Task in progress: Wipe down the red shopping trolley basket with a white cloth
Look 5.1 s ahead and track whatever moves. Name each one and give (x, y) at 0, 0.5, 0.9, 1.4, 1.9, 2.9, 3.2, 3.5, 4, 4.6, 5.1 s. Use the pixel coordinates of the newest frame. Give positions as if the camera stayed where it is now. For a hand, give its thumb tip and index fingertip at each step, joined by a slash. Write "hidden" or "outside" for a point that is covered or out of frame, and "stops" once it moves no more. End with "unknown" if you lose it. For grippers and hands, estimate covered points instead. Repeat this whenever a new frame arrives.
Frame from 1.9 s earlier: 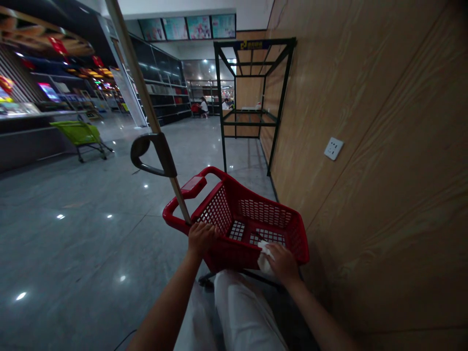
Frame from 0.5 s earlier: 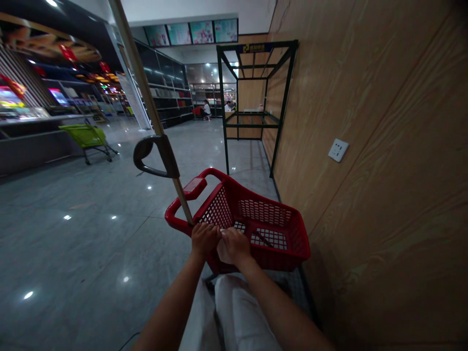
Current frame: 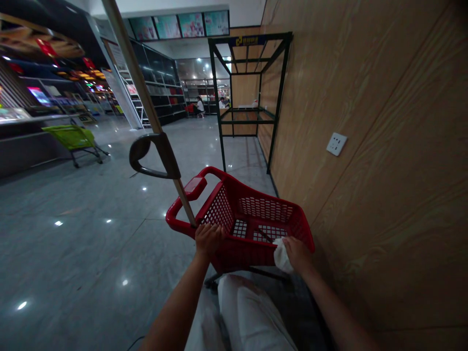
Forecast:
red shopping trolley: (246, 223) (247, 222) (245, 223) (244, 222) (246, 223) (234, 208) (231, 203) (231, 203) (231, 203) (238, 214) (251, 228)
white cloth: (282, 254) (236, 247) (279, 249) (233, 245) (245, 245) (259, 239) (261, 240) (265, 241) (270, 234) (263, 253) (276, 267)
left hand: (221, 227)/(220, 233) (224, 226)/(223, 234) (226, 226)/(225, 233) (222, 226)/(220, 233) (222, 225)/(221, 234) (226, 211)/(224, 205) (250, 227)/(248, 227) (258, 231)/(254, 230) (267, 236)/(265, 239) (264, 261)/(258, 253) (263, 305)/(257, 267)
right hand: (284, 239)/(281, 242) (235, 231)/(234, 234) (278, 232)/(277, 236) (237, 241)/(234, 235) (244, 245)/(242, 235) (260, 236)/(257, 229) (264, 241)/(258, 233) (267, 241)/(259, 235) (277, 238)/(270, 233) (267, 256)/(263, 248) (283, 272)/(276, 262)

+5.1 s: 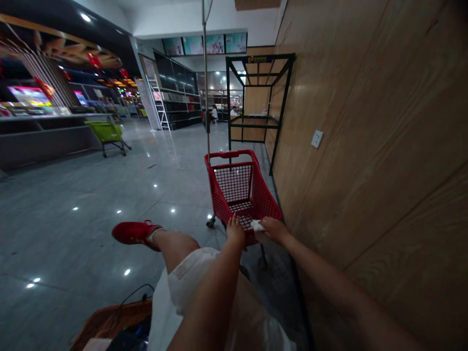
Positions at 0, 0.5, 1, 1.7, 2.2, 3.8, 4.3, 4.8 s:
red shopping trolley: (241, 197) (247, 199) (247, 203) (249, 203) (247, 203) (249, 202) (250, 200) (250, 198)
white cloth: (257, 227) (262, 233) (274, 233) (271, 239) (265, 246) (251, 241) (252, 254) (249, 255)
left hand: (244, 251)/(243, 227) (240, 237)/(244, 231) (238, 238)/(244, 236) (244, 242)/(244, 238) (237, 242)/(236, 240) (241, 244)/(245, 239) unknown
right hand: (262, 230)/(258, 225) (262, 237)/(259, 231) (276, 237)/(272, 232) (273, 237)/(270, 234) (264, 239)/(262, 238) (253, 241)/(252, 239) (246, 222)/(251, 225) (238, 247)/(235, 230)

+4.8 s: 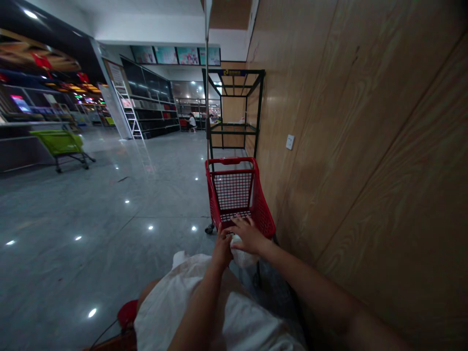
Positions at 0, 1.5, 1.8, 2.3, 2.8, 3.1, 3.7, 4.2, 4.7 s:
white cloth: (242, 253) (234, 243) (258, 240) (244, 245) (237, 238) (263, 235) (239, 241) (236, 237) (256, 242)
left hand: (232, 246)/(236, 236) (228, 244)/(235, 237) (229, 245)/(236, 230) stops
right hand: (231, 247)/(226, 231) (234, 246)/(229, 238) (261, 241)/(255, 234) (246, 245)/(240, 239) (233, 247)/(228, 240) (266, 240)/(259, 235) (243, 248)/(237, 240) (232, 246)/(228, 239) (256, 242)/(250, 235)

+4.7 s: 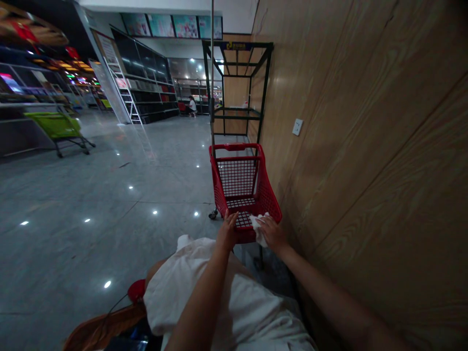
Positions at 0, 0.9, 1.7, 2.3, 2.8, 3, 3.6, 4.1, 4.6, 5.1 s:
white cloth: (258, 228) (258, 218) (249, 216) (235, 211) (232, 216) (254, 199) (236, 212) (232, 216) (275, 191) (232, 212)
left hand: (235, 231)/(239, 213) (224, 226)/(223, 206) (234, 232)/(239, 215) (221, 226)/(219, 213) unknown
right hand: (259, 228)/(252, 221) (258, 222)/(253, 219) (253, 219)/(247, 217) (239, 210)/(233, 207) (234, 216)/(226, 214) (253, 202)/(247, 199) (239, 211)/(233, 208) (230, 214)/(226, 209) (271, 195)/(268, 191) (236, 212)/(230, 208)

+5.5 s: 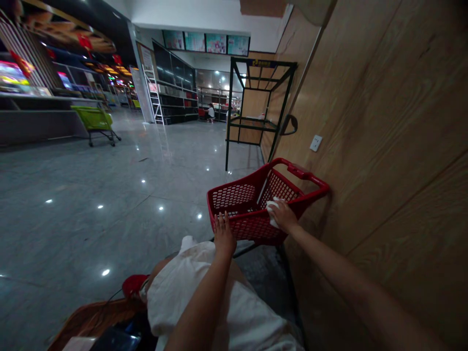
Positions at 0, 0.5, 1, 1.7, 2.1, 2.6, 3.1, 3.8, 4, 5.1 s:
white cloth: (273, 212) (266, 213) (232, 214) (233, 214) (276, 207) (236, 213) (283, 201) (278, 203) (280, 202) (283, 194)
left hand: (229, 231)/(225, 213) (226, 232)/(225, 213) (227, 231)/(223, 213) (227, 230)/(223, 213) (228, 233)/(226, 212) (228, 232)/(224, 213) (231, 234)/(227, 213) (229, 233)/(227, 213) (231, 233)/(229, 213) (221, 223)/(218, 206)
right hand: (270, 212)/(266, 206) (266, 214)/(261, 208) (234, 221)/(229, 214) (233, 221)/(228, 213) (278, 211)/(269, 204) (238, 223)/(231, 214) (282, 212)/(273, 203) (282, 215)/(272, 205) (280, 213)/(272, 204) (285, 205)/(274, 195)

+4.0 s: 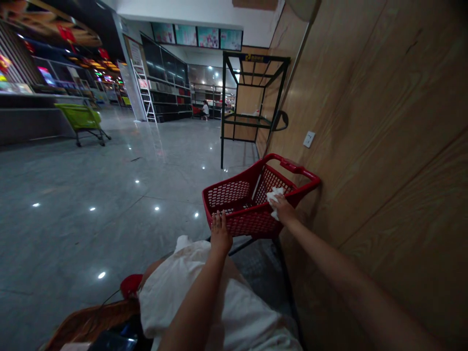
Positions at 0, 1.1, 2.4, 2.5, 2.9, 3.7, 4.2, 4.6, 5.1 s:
red shopping trolley: (256, 197) (253, 196) (233, 197) (231, 196) (228, 200) (225, 201) (226, 196) (226, 196) (216, 199)
white cloth: (275, 199) (277, 190) (254, 197) (258, 191) (255, 186) (240, 190) (261, 175) (249, 183) (248, 195)
left hand: (226, 231)/(224, 211) (216, 222)/(213, 205) (238, 210)/(236, 192) (240, 203)/(238, 187) (253, 202)/(246, 202) (242, 205)/(237, 212) (228, 201)/(228, 208) (215, 187)/(214, 182) (245, 191)/(241, 185)
right hand: (275, 210)/(267, 201) (279, 201)/(268, 193) (264, 195)/(253, 193) (266, 194)/(255, 190) (266, 194)/(254, 187) (251, 190)/(245, 188) (267, 178)/(264, 181) (253, 189)/(251, 192) (254, 204)/(244, 200)

